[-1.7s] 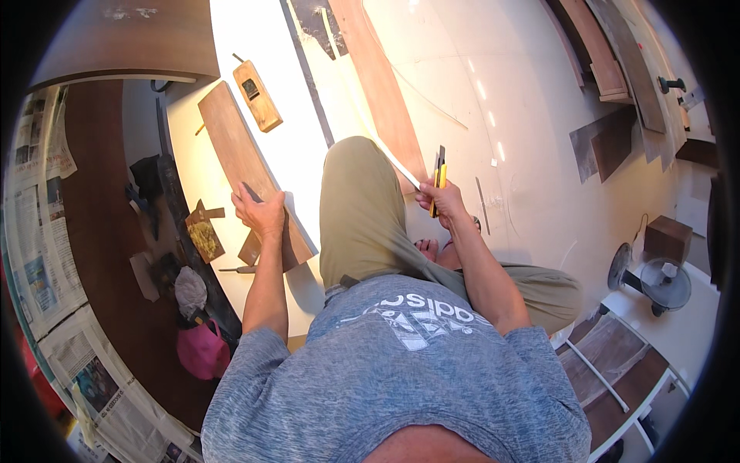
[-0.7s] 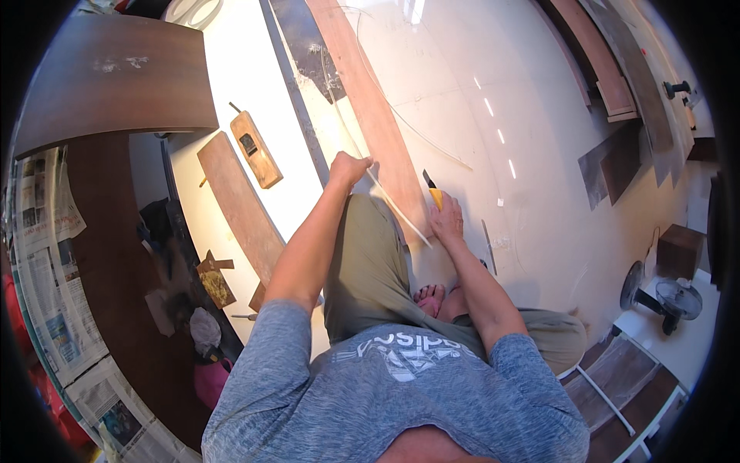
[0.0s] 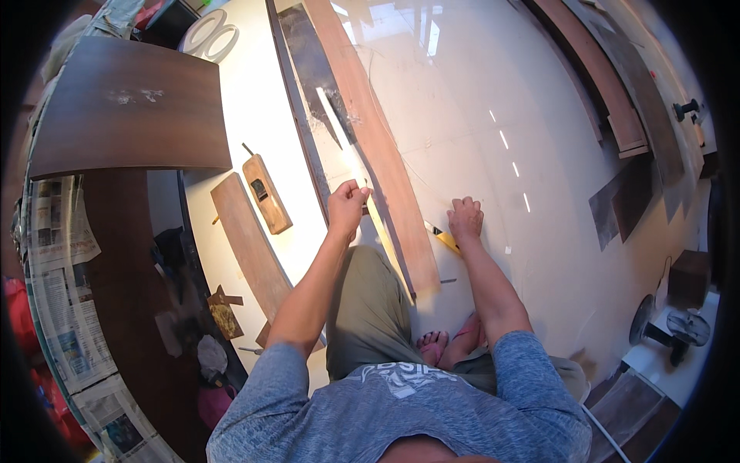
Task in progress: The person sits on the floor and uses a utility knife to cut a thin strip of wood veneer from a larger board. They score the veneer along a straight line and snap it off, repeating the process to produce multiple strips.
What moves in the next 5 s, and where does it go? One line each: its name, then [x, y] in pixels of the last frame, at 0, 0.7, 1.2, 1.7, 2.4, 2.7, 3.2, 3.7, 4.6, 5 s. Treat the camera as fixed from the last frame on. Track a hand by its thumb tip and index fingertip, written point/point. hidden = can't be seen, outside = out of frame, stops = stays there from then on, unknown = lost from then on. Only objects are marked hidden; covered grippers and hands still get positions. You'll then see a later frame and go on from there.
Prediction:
short brown wooden board: [253, 251] [253, 251] [253, 251] [253, 251] [253, 251] [266, 266] [271, 268] [314, 210] [272, 259] [272, 259]
pale veneer strip: [363, 189] [351, 211] [327, 226] [285, 251] [352, 286] [408, 257] [490, 205] [511, 217] [345, 261] [286, 294]
thin curved veneer offcut: [399, 156] [432, 178] stops
left hand: [367, 188]/[366, 185] [358, 216]/[353, 202] [329, 246]/[330, 225] [250, 260]/[260, 249] [267, 273]/[248, 275] [300, 282]/[255, 277] [308, 295]/[262, 282] [345, 227]/[305, 215] [307, 257]/[332, 245] [223, 250]/[237, 235]
right hand: [450, 214]/[454, 204] [471, 206]/[480, 199] [400, 282]/[394, 271] [452, 299]/[448, 291] [459, 305]/[455, 301] [479, 298]/[473, 292] [540, 303]/[536, 288] [550, 316]/[548, 299] [412, 311]/[407, 297] [403, 333]/[403, 313]

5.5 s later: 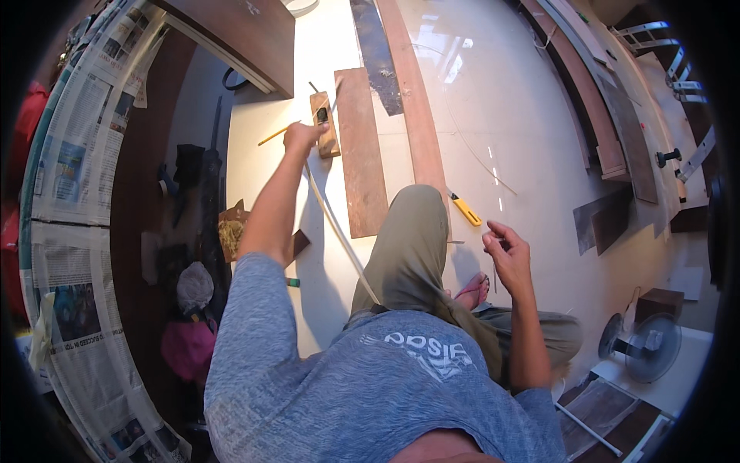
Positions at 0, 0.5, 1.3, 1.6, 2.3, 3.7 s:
pale veneer strip: [318, 194] [326, 191] [430, 144] [437, 144] [433, 131] [363, 157]
wooden hand plane: [325, 123] [324, 116] [535, 137] [531, 138] [546, 140] [533, 230]
left hand: [329, 129]/[311, 137] [329, 140]/[315, 145] [464, 180]/[455, 164] [447, 157]/[452, 172] [443, 140]/[452, 166] [366, 134]/[358, 135]
right hand: [486, 238]/[488, 224] [503, 258]/[505, 247] [496, 176]/[454, 150] [472, 170]/[465, 159] [479, 159]/[464, 136] [526, 257]/[524, 244]

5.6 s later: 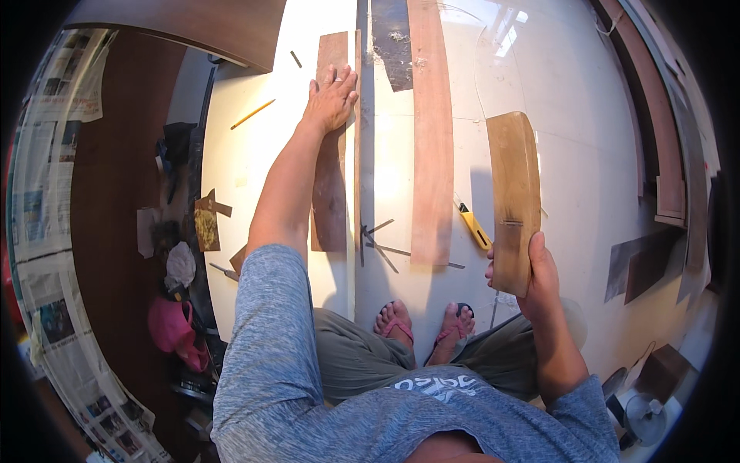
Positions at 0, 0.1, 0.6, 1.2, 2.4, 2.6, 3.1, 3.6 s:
short brown wooden board: [333, 150] [334, 144] [338, 144] [343, 142] [352, 149] stops
pale veneer strip: [351, 168] [357, 165] [375, 171] [374, 164] [366, 162] [365, 165] [366, 161] [371, 155]
wooden hand plane: [515, 203] [504, 203] [424, 149] [436, 139] [439, 141] [439, 141] [439, 143] [435, 132]
left hand: [354, 92]/[354, 73] [361, 94]/[360, 74] [374, 97]/[374, 76] [371, 99]/[364, 74] [362, 94]/[367, 76] [363, 94]/[365, 76] [362, 96]/[364, 74] [365, 83]/[369, 72]
right hand: [542, 230]/[498, 237] [532, 233]/[492, 238] [426, 169]/[423, 179] [429, 154]/[457, 144] [369, 99]/[373, 98] [368, 99]/[373, 97] [434, 156]/[464, 138] [435, 148]/[442, 148]

